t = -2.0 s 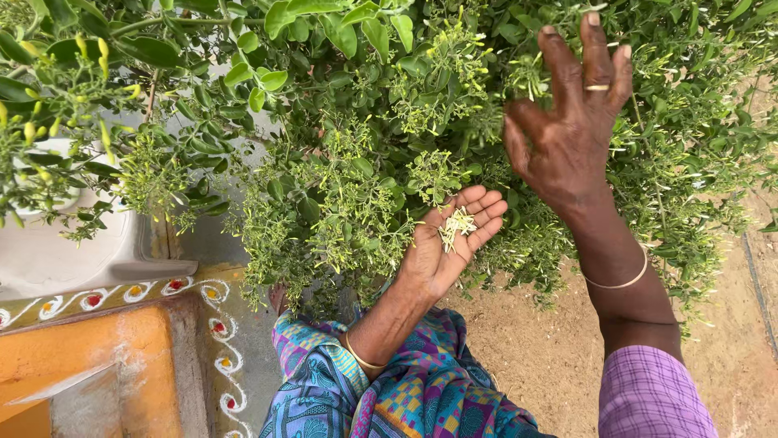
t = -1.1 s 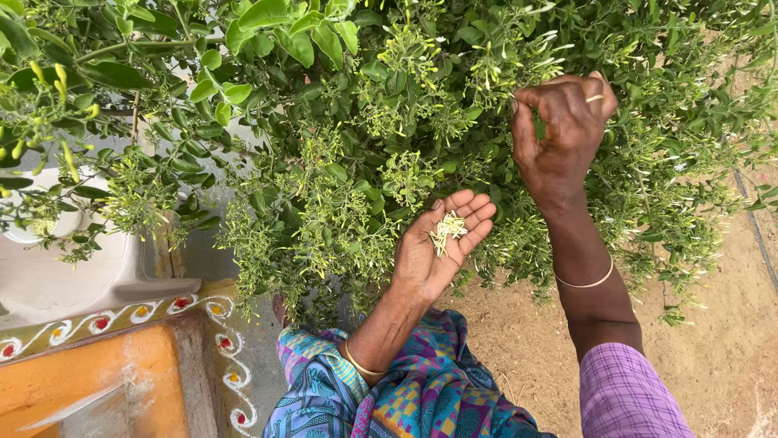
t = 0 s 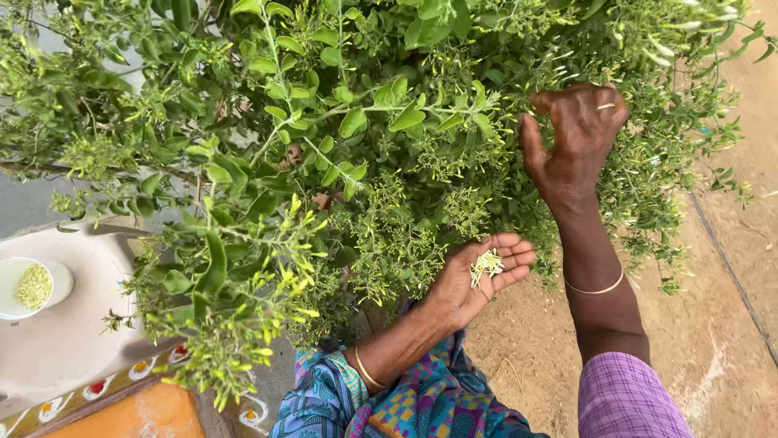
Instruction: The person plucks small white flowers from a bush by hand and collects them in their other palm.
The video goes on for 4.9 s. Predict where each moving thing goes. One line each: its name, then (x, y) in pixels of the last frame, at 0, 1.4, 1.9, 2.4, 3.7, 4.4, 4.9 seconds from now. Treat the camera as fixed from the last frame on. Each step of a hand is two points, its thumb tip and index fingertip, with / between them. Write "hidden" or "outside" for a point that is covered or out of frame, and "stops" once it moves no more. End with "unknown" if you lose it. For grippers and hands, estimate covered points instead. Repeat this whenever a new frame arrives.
handful of small white flower buds: (486, 265) (510, 224) (500, 220) (503, 218) (505, 216) (514, 222) (517, 219)
left hand: (486, 238)/(515, 238) (503, 199)/(526, 192) (492, 197)/(515, 191) (497, 191)/(521, 186) (497, 190)/(520, 187) (508, 197)/(529, 192) (510, 191)/(533, 186)
right hand: (527, 108)/(535, 100) (585, 85)/(582, 85) (576, 130)/(573, 134) (533, 98)/(540, 86) (559, 169)/(562, 166) (559, 100)/(561, 91) (561, 196)/(562, 184)

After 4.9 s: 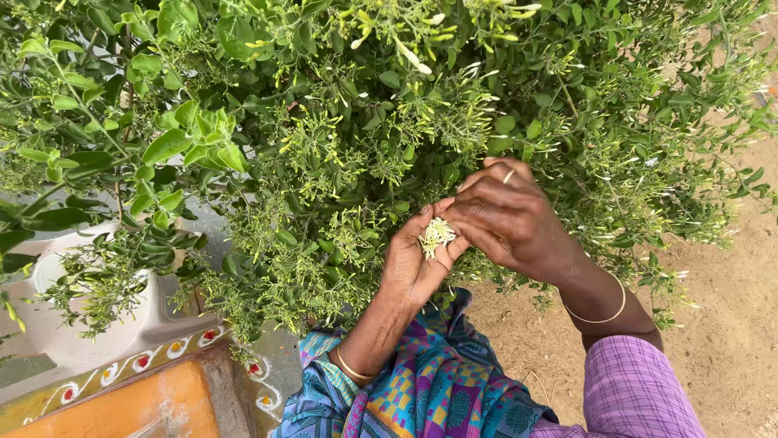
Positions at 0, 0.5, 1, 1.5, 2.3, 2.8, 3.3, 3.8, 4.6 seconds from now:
handful of small white flower buds: (435, 236) (427, 238) (437, 234) (439, 231) (445, 229) (450, 232) (441, 237) (449, 233) (449, 231)
left hand: (425, 206)/(456, 199) (416, 210)/(447, 204) (427, 205)/(457, 201) (430, 203)/(460, 199) (436, 201)/(465, 197) (441, 206)/(468, 202) (431, 209)/(460, 204) (441, 206)/(469, 202) (441, 201)/(469, 197)
right hand: (454, 216)/(450, 202) (460, 79)/(463, 64) (462, 197)/(461, 193) (495, 98)/(503, 52) (547, 107)/(545, 107) (531, 123)/(533, 125) (507, 52)/(503, 61) (542, 119)/(541, 115) (474, 228)/(478, 218)

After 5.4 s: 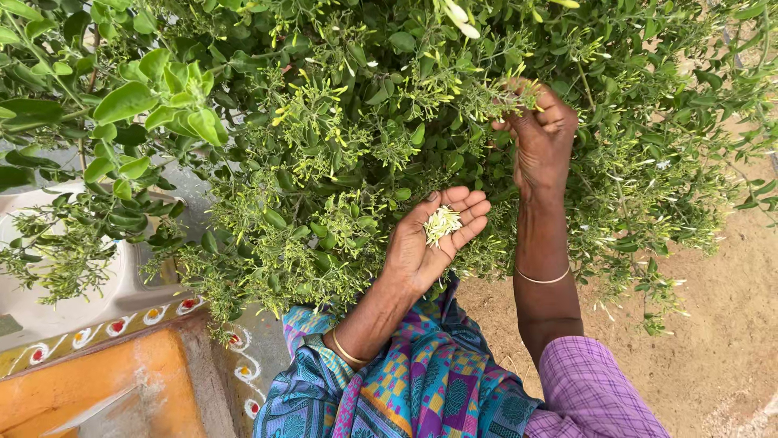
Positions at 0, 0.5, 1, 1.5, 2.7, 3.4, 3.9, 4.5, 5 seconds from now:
handful of small white flower buds: (441, 224) (444, 219) (437, 218) (441, 216) (443, 216) (441, 217) (441, 218) (431, 226) (439, 205)
left hand: (434, 194)/(465, 193) (437, 192)/(467, 190) (428, 189)/(460, 187) (431, 188)/(461, 187) (436, 188)/(464, 184) (432, 188)/(461, 183) (432, 191)/(460, 186) (422, 199)/(450, 193) (429, 175)/(460, 169)
right hand: (511, 105)/(513, 86) (502, 180)/(503, 177) (491, 119)/(499, 123) (478, 172)/(478, 164) (505, 122)/(511, 101) (530, 68)/(530, 64) (482, 160)/(472, 149) (496, 75)/(495, 64) (448, 139)/(466, 102)

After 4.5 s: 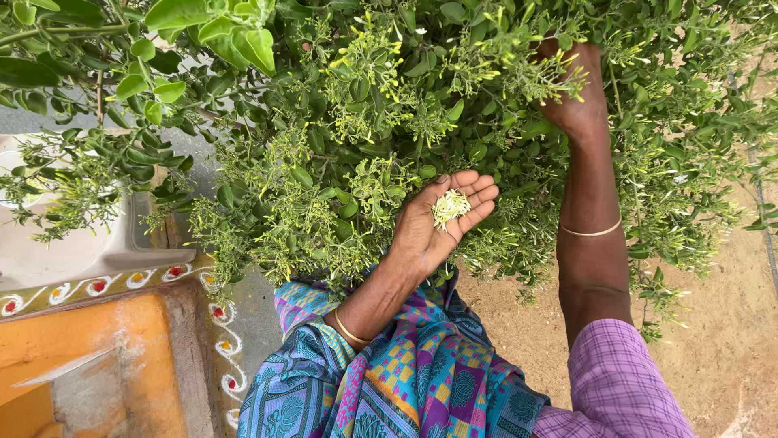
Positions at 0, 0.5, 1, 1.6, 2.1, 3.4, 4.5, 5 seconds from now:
handful of small white flower buds: (450, 207) (461, 186) (456, 194) (474, 202) (469, 200) (496, 150) (520, 128) (512, 131)
left hand: (445, 178)/(473, 176) (456, 154)/(486, 153) (451, 162)/(481, 162) (471, 172)/(499, 170) (466, 171)/(491, 170) (496, 128)/(513, 126) (535, 104)/(538, 102) (518, 106)/(528, 106)
right hand: (533, 64)/(533, 53) (470, 127)/(493, 91) (502, 78)/(500, 76) (509, 53)/(498, 50) (558, 55)/(532, 64) (530, 90)/(526, 57) (597, 87)/(598, 62) (560, 104)/(556, 78)

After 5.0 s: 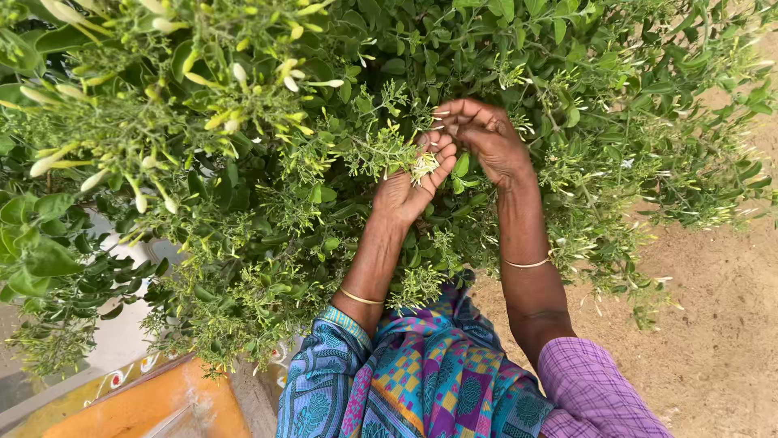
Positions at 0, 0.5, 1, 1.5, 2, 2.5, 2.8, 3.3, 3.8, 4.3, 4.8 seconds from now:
handful of small white flower buds: (423, 165) (423, 168) (439, 173) (438, 178) (442, 179) (440, 187) (435, 187) (437, 188) (430, 197) stops
left hand: (419, 141)/(432, 136) (422, 145)/(435, 141) (440, 149)/(451, 148) (440, 155)/(448, 152) (442, 158)/(453, 153) (441, 165)/(456, 159) (437, 166)/(451, 160) (436, 165)/(443, 159) (428, 174)/(436, 171) (433, 172)/(441, 168) (430, 178)/(435, 168)
right hand: (454, 131)/(440, 109) (451, 121)/(452, 113) (476, 144)/(473, 141) (447, 115)/(454, 97) (460, 131)/(461, 131) (447, 114)/(432, 106) (436, 124)/(432, 119) (455, 171)/(443, 161) (430, 157)/(426, 153) (451, 199)/(444, 182) (434, 157)/(417, 129)

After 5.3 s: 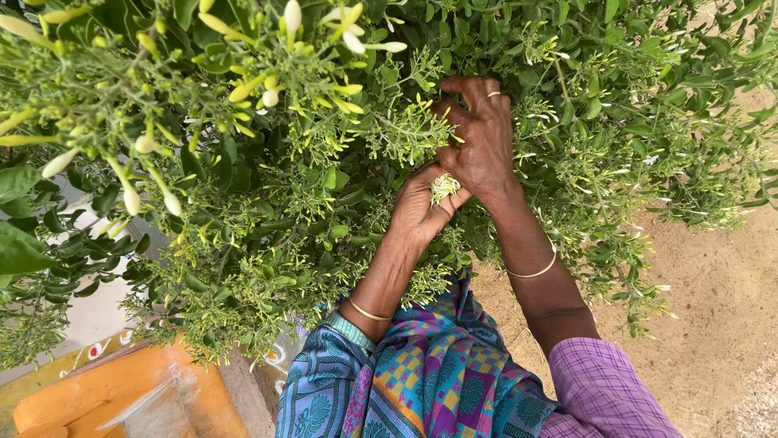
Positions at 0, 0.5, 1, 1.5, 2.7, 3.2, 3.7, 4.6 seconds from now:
right hand: (451, 147)/(437, 112) (450, 143)/(444, 111) (449, 145)/(440, 111) (455, 157)/(462, 152) (483, 129)/(482, 102) (490, 130)/(485, 119) (457, 186)/(451, 171) (493, 142)/(486, 127)

